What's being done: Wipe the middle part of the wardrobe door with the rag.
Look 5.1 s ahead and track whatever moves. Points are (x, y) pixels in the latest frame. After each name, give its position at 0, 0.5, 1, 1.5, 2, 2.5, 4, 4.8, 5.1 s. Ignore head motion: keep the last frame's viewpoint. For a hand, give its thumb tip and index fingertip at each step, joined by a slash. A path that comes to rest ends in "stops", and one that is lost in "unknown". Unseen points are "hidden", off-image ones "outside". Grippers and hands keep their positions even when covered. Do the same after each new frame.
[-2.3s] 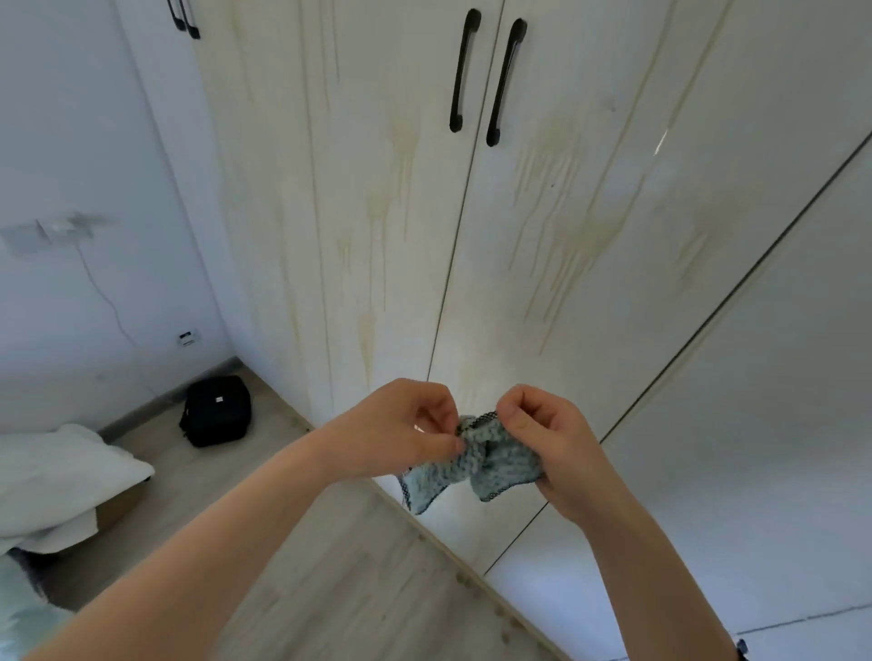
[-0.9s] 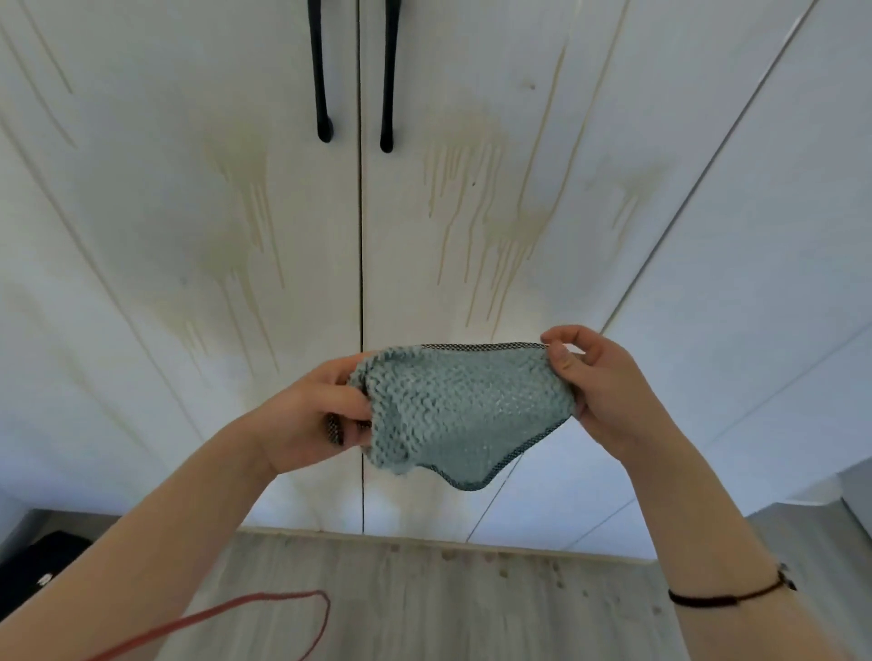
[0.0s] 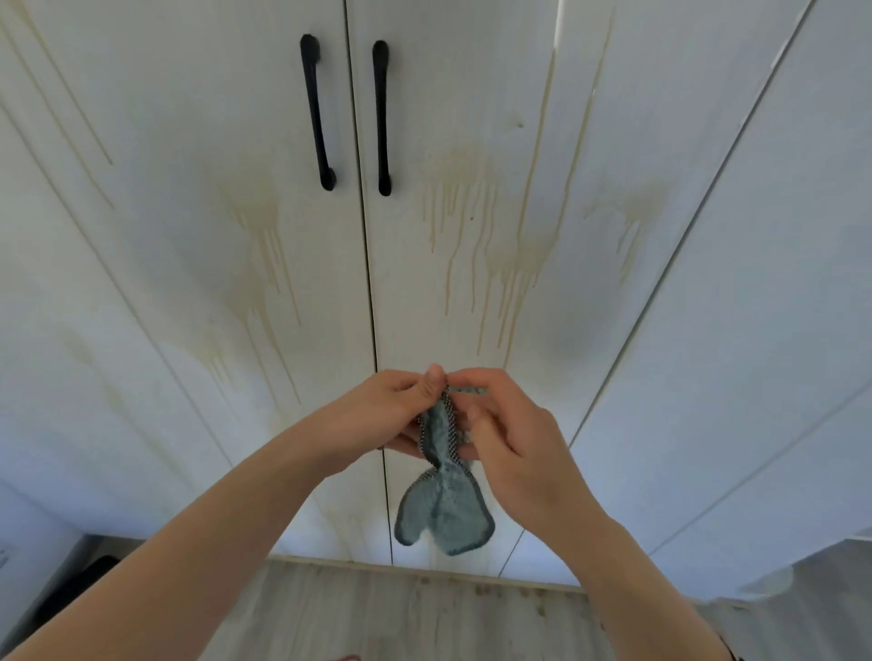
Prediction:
blue-gray textured rag: (444, 477) (476, 425) (503, 410) (509, 440) (507, 433) (536, 430) hidden hidden hidden
left hand: (448, 368)/(466, 414) (468, 372)/(478, 357) (476, 355)/(435, 308) (483, 414)/(468, 358) (469, 433)/(483, 400) (507, 406)/(499, 403) unknown
right hand: (468, 403)/(443, 379) (488, 390)/(486, 382) (530, 389)/(521, 399) (533, 400)/(540, 381) (522, 450)/(529, 383) (577, 402)/(561, 399) unknown

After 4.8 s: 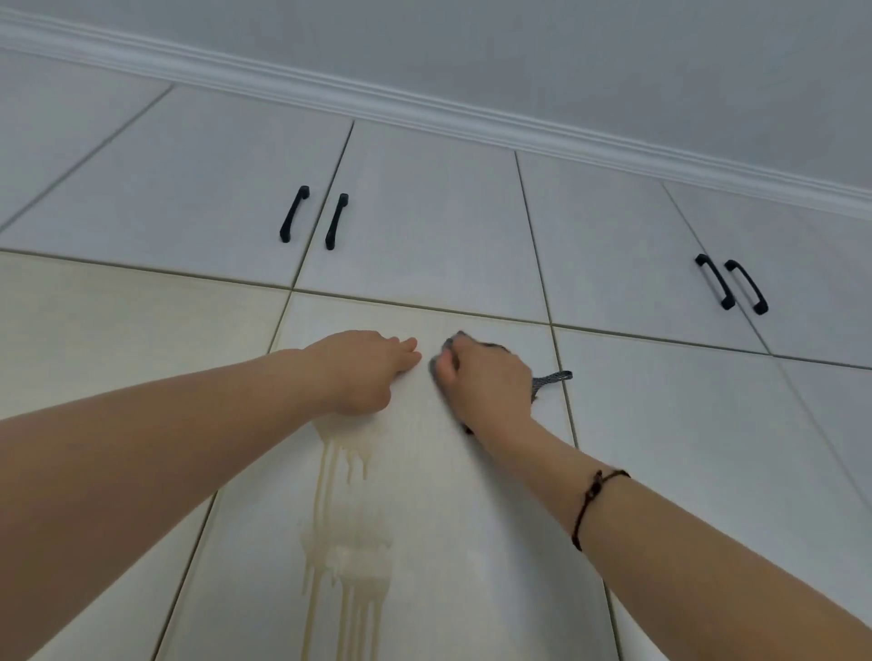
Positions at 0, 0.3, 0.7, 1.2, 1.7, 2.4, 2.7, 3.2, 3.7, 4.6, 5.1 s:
blue-gray textured rag: (456, 354) (474, 344) (438, 332) (450, 315) (402, 310) (344, 310) (294, 299) (311, 273) (258, 287) (260, 313) (307, 287)
left hand: (373, 374)/(423, 342) (368, 376)/(422, 342) (370, 380)/(415, 347) (315, 359)/(336, 362) (300, 352)/(331, 335) (255, 355)/(277, 357) (191, 307)/(244, 293) (189, 300)/(198, 310) (195, 298)/(210, 302) (210, 301)/(249, 297) (219, 316)/(232, 317)
right hand: (459, 345)/(468, 362) (477, 327)/(478, 343) (449, 321)/(453, 335) (449, 300)/(448, 313) (410, 302)/(418, 315) (344, 306)/(354, 324) (296, 298)/(304, 311) (317, 264)/(318, 276) (265, 286)/(277, 302) (261, 311)/(278, 326) (308, 286)/(316, 301)

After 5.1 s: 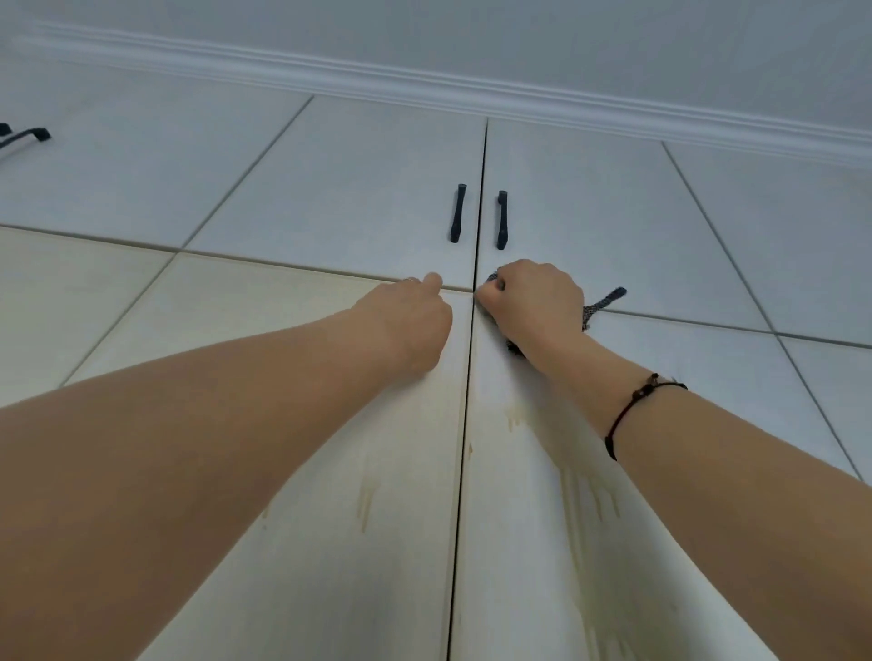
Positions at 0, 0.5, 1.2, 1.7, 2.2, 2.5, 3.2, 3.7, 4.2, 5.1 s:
blue-gray textured rag: (499, 289) (479, 354) (500, 366) (498, 372) (524, 314) (469, 391) (530, 389) (547, 317) (640, 335) (640, 410)
left hand: (417, 320)/(422, 321) (436, 330)/(444, 310) (453, 334)/(461, 309) (434, 359)/(466, 288) (414, 341)/(468, 294) (416, 336)/(460, 295) (452, 330)/(454, 344) (453, 359)/(452, 340) (443, 374)/(440, 378) (442, 384)/(444, 347)
right hand: (499, 288)/(509, 304) (465, 347)/(490, 365) (490, 368)/(514, 382) (475, 379)/(503, 397) (523, 316)/(536, 338) (469, 387)/(481, 398) (511, 400)/(542, 419) (545, 326)/(557, 348) (631, 344)/(633, 366) (621, 435)/(654, 459)

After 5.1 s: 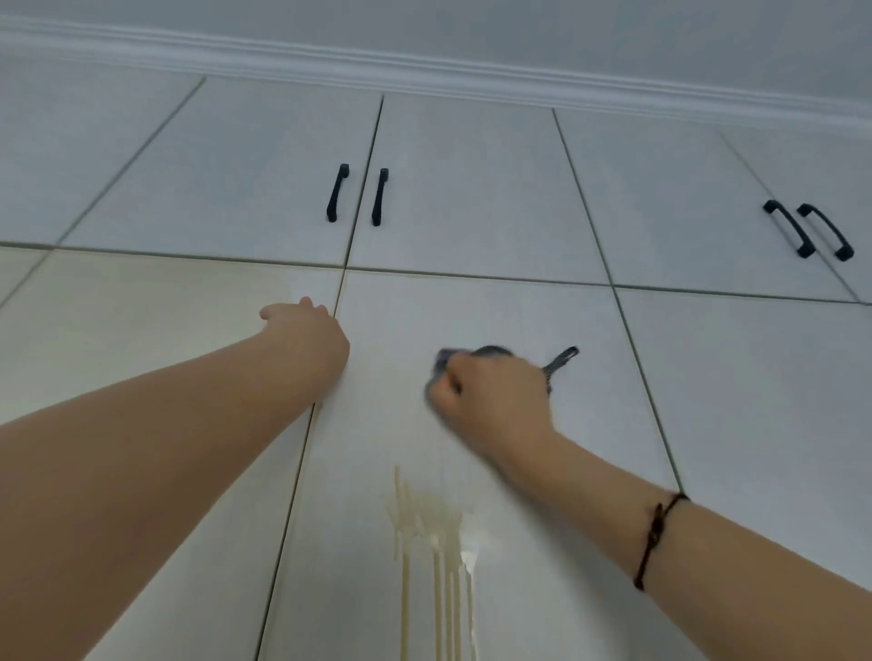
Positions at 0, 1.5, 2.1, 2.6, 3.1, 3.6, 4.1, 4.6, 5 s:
blue-gray textured rag: (463, 360) (580, 365) (596, 504) (645, 574) (676, 482) (518, 646) (553, 478) (497, 476) (448, 484)
left hand: (301, 353)/(313, 320) (304, 378)/(314, 321) (292, 413)/(309, 347) (296, 436)/(302, 364) (300, 433)/(300, 366) (291, 424)/(302, 363) (295, 425)/(305, 363) (271, 437)/(303, 368) (297, 422)/(316, 364)
right hand: (448, 382)/(473, 399) (584, 369)/(609, 395) (585, 522)/(614, 552) (645, 581)/(683, 617) (660, 502)/(680, 540) outside (539, 488)/(565, 513) (473, 517)/(496, 541) (433, 516)/(460, 534)

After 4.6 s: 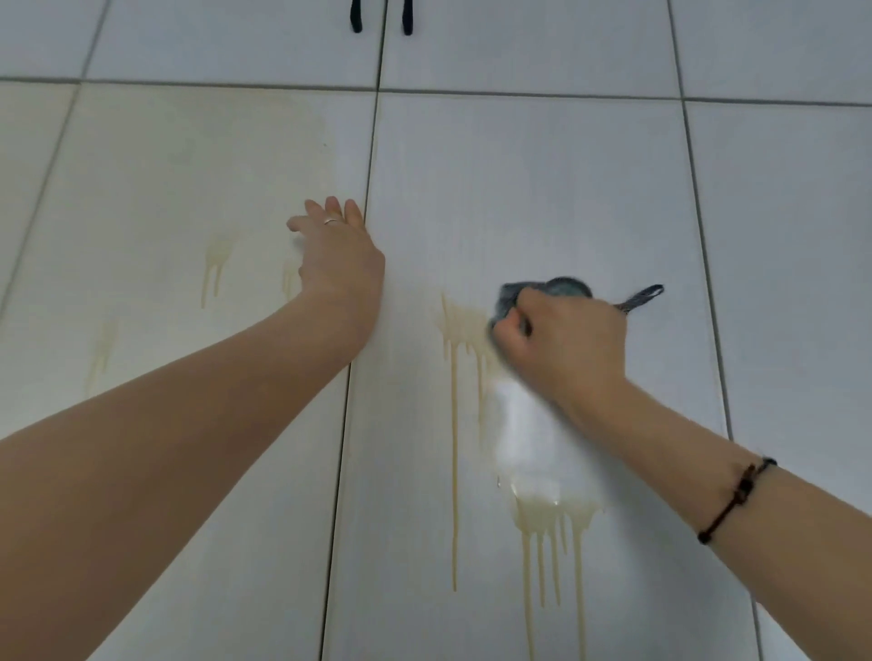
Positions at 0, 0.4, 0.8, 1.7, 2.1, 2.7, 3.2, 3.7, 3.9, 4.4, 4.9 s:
blue-gray textured rag: (534, 294) (489, 301) (434, 361) (408, 297) (386, 228) (385, 179) (377, 320) (350, 537) (386, 343) (384, 463) (394, 556)
left hand: (327, 267)/(347, 203) (348, 252)/(359, 197) (349, 253)/(361, 200) (304, 249)/(354, 192) (290, 259)/(350, 201) (297, 280)/(337, 203) (280, 468)/(266, 486) outside outside outside outside
right hand: (510, 328)/(529, 346) (474, 327)/(498, 341) (418, 389)/(443, 396) (397, 307)/(416, 322) (369, 231)/(389, 238) (370, 183)/(387, 198) (363, 325)/(378, 336) (335, 553)/(350, 570) (373, 365)/(381, 369) (378, 470)/(392, 472) (379, 580)/(395, 604)

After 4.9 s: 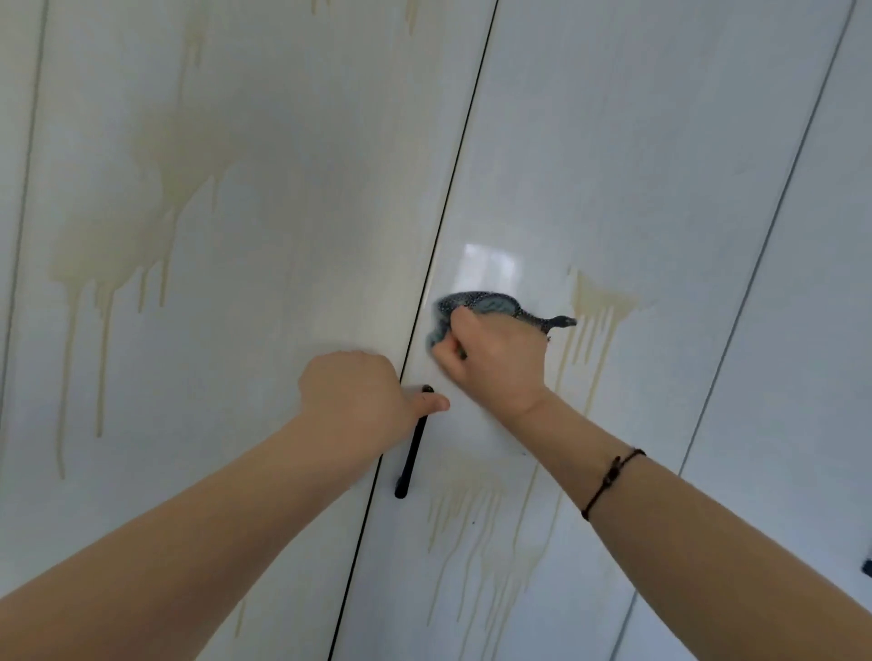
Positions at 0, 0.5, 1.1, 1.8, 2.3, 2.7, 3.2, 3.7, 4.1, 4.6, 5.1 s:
blue-gray textured rag: (474, 308) (484, 253) (487, 242) (528, 303) (602, 225) (645, 200) (580, 273) (589, 351) (602, 359) (719, 230) (778, 138)
left hand: (447, 392)/(371, 408) (433, 388)/(371, 397) (424, 392)/(366, 405) (441, 392)/(369, 389) (444, 390)/(365, 380) (443, 391)/(364, 383) (448, 397)/(363, 379) (441, 396)/(370, 405) (450, 389)/(363, 376) (445, 386)/(372, 387) (445, 398)/(379, 408)
right hand: (457, 324)/(471, 340) (463, 283)/(471, 294) (460, 274)/(465, 278) (511, 321)/(522, 331) (566, 257)/(574, 268) (626, 209)/(632, 216) (574, 282)/(583, 284) (578, 358)/(597, 366) (578, 372)/(599, 396) (677, 260)/(679, 286) (773, 132)/(766, 163)

